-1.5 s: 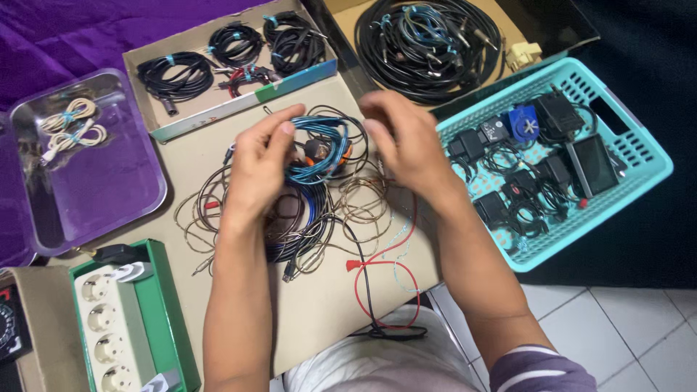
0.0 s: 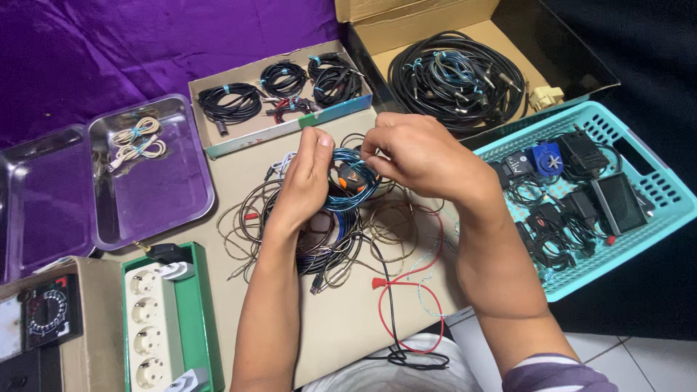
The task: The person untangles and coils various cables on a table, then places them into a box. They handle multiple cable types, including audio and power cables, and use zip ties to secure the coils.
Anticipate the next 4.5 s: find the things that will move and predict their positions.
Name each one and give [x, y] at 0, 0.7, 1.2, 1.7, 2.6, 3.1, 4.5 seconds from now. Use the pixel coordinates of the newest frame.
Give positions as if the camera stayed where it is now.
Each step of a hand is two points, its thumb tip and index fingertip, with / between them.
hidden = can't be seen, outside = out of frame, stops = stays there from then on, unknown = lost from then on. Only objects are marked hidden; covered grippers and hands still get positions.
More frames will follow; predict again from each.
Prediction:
blue coiled audio cable: [346, 181] [363, 193] [340, 166] [306, 153] [291, 150] [277, 143] [293, 148]
left hand: [324, 137]/[327, 147] [355, 166]/[347, 156] [324, 137]/[324, 141] [289, 130]/[287, 132] [263, 125]/[271, 132] [255, 125]/[260, 127] [267, 121]/[274, 124]
right hand: [371, 161]/[371, 154] [362, 142]/[361, 137] [354, 168]/[349, 157] [298, 160]/[299, 154] [310, 90]/[306, 91] [269, 151]/[271, 142] [295, 149]/[297, 138]

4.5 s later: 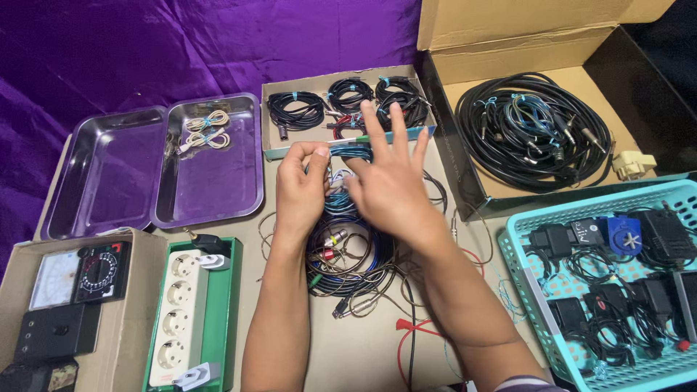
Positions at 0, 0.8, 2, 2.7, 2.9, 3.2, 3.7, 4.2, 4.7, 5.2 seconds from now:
blue coiled audio cable: [343, 180] [339, 195] [367, 194] [345, 181] [343, 182] [335, 196] [338, 195] [332, 195] [338, 182] [340, 183]
light blue cable tie: hidden hidden [364, 161] [322, 139] [323, 140] [321, 141] [334, 161] [330, 166] [336, 156] [338, 155]
left hand: [324, 149]/[330, 152] [325, 156]/[329, 159] [370, 170]/[369, 170] [326, 149]/[333, 150] [327, 150]/[332, 150] [321, 146]/[321, 150] [331, 158]/[329, 153] [326, 163]/[324, 157] [331, 157]/[330, 153] [333, 158]/[332, 152]
right hand: [345, 182]/[349, 171] [347, 165]/[336, 159] [377, 130]/[369, 137] [360, 173]/[354, 153] [346, 173]/[342, 157] [334, 176]/[329, 162] [342, 168]/[340, 157] [337, 176]/[331, 162] [342, 154]/[347, 151] [343, 158]/[344, 148]

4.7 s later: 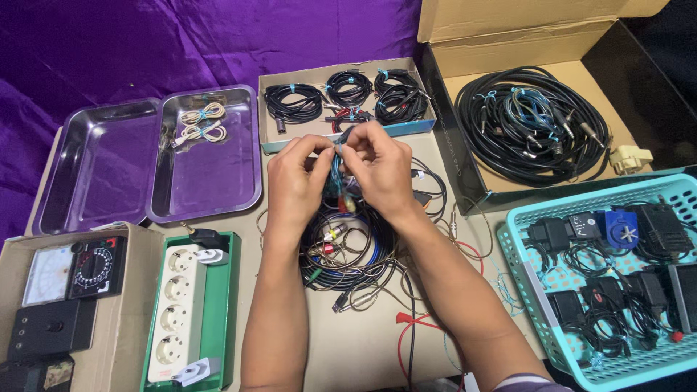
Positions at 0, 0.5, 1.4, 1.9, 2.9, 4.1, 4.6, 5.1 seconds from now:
blue coiled audio cable: [338, 174] [339, 176] [356, 183] [354, 178] [352, 173] [350, 194] [354, 176] [348, 170]
light blue cable tie: [335, 148] [337, 147] [357, 155] [354, 154] [349, 153] [346, 169] [347, 154] [340, 143]
left hand: [330, 150]/[329, 145] [332, 150]/[330, 145] [352, 157]/[346, 154] [347, 151]/[345, 154] [347, 143]/[348, 150] [343, 168]/[343, 166] [341, 151]/[342, 145] [335, 143]/[335, 136]
right hand: [341, 146]/[347, 143] [342, 150]/[343, 140] [360, 152]/[362, 160] [360, 147]/[361, 154] [353, 153]/[353, 144] [353, 169]/[351, 162] [353, 152]/[353, 146] [347, 140]/[368, 131]

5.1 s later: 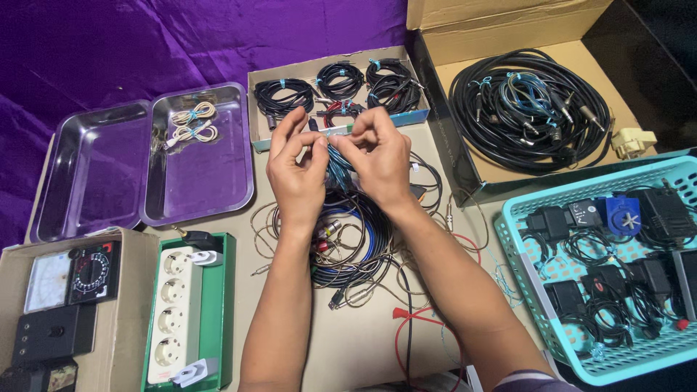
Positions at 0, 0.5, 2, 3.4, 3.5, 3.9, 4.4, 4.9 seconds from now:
blue coiled audio cable: [338, 168] [334, 164] [342, 171] [351, 176] [352, 177] [348, 172] [345, 177] [339, 171]
light blue cable tie: [328, 140] [326, 140] [336, 149] [355, 146] [353, 146] [349, 149] [342, 147] [333, 149]
left hand: [322, 141]/[323, 134] [316, 136]/[317, 135] [326, 144]/[326, 146] [352, 156]/[351, 155] [353, 155]/[351, 155] [343, 151]/[342, 150] [339, 153]/[338, 147] [323, 143]/[323, 144]
right hand: [335, 137]/[356, 127] [340, 138]/[345, 129] [345, 137]/[347, 137] [362, 150]/[359, 140] [363, 150]/[359, 139] [363, 146]/[359, 139] [345, 153]/[349, 155] [345, 150]/[343, 145]

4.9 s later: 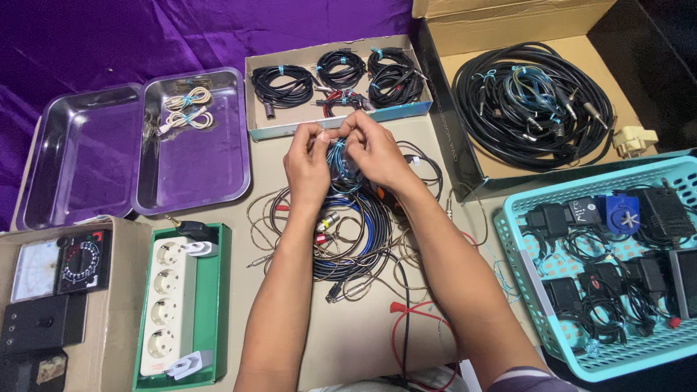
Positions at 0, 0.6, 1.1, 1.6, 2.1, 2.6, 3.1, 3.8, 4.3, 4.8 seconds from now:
blue coiled audio cable: [340, 163] [349, 173] [359, 184] [354, 188] [349, 190] [343, 181] [347, 185] [356, 177] [357, 176] [353, 160]
light blue cable tie: [334, 140] [337, 128] [345, 155] [350, 163] [345, 163] [339, 155] [344, 150] [356, 152] stops
left hand: [324, 134]/[324, 136] [338, 137]/[336, 137] [336, 145]/[347, 138] [346, 159]/[350, 155] [338, 156]/[338, 150] [331, 150]/[330, 147] [340, 146]/[336, 141] [353, 153]/[352, 145] [353, 151]/[350, 146] [350, 152]/[344, 148]
right hand: [347, 142]/[345, 137] [339, 139]/[343, 133] [347, 167]/[346, 152] [351, 160]/[352, 149] [350, 159]/[349, 150] [342, 145]/[348, 139] [347, 150]/[352, 141] [362, 149]/[361, 151] [358, 142]/[359, 150] [362, 138]/[369, 135]

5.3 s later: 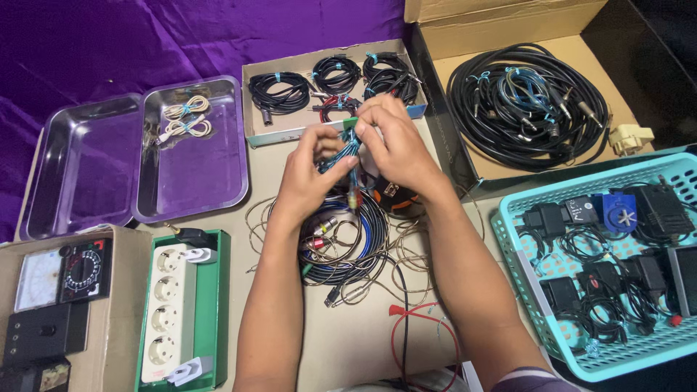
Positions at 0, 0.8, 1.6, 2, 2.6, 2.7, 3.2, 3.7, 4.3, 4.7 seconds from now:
blue coiled audio cable: [344, 157] [355, 164] [286, 81] [282, 111] [281, 111] [281, 114] [288, 118] [283, 113] [283, 111] [283, 103]
light blue cable tie: [351, 137] [348, 135] [282, 56] [276, 98] [276, 99] [276, 101] [280, 105] [280, 101] [279, 100] [272, 99]
left hand: [352, 160]/[336, 136] [331, 139]/[343, 142] [272, 70]/[266, 57] [267, 110]/[258, 109] [271, 114]/[260, 108] [274, 115]/[260, 113] [267, 122]/[264, 113] [251, 105]/[252, 104] [264, 123]/[254, 101] [267, 118]/[267, 93]
right hand: [360, 128]/[364, 130] [362, 113]/[358, 132] [296, 68]/[288, 51] [287, 97]/[280, 90] [291, 123]/[288, 95] [293, 121]/[287, 97] [307, 115]/[289, 102] [310, 104]/[296, 101] [300, 119]/[301, 97] [298, 110]/[293, 94]

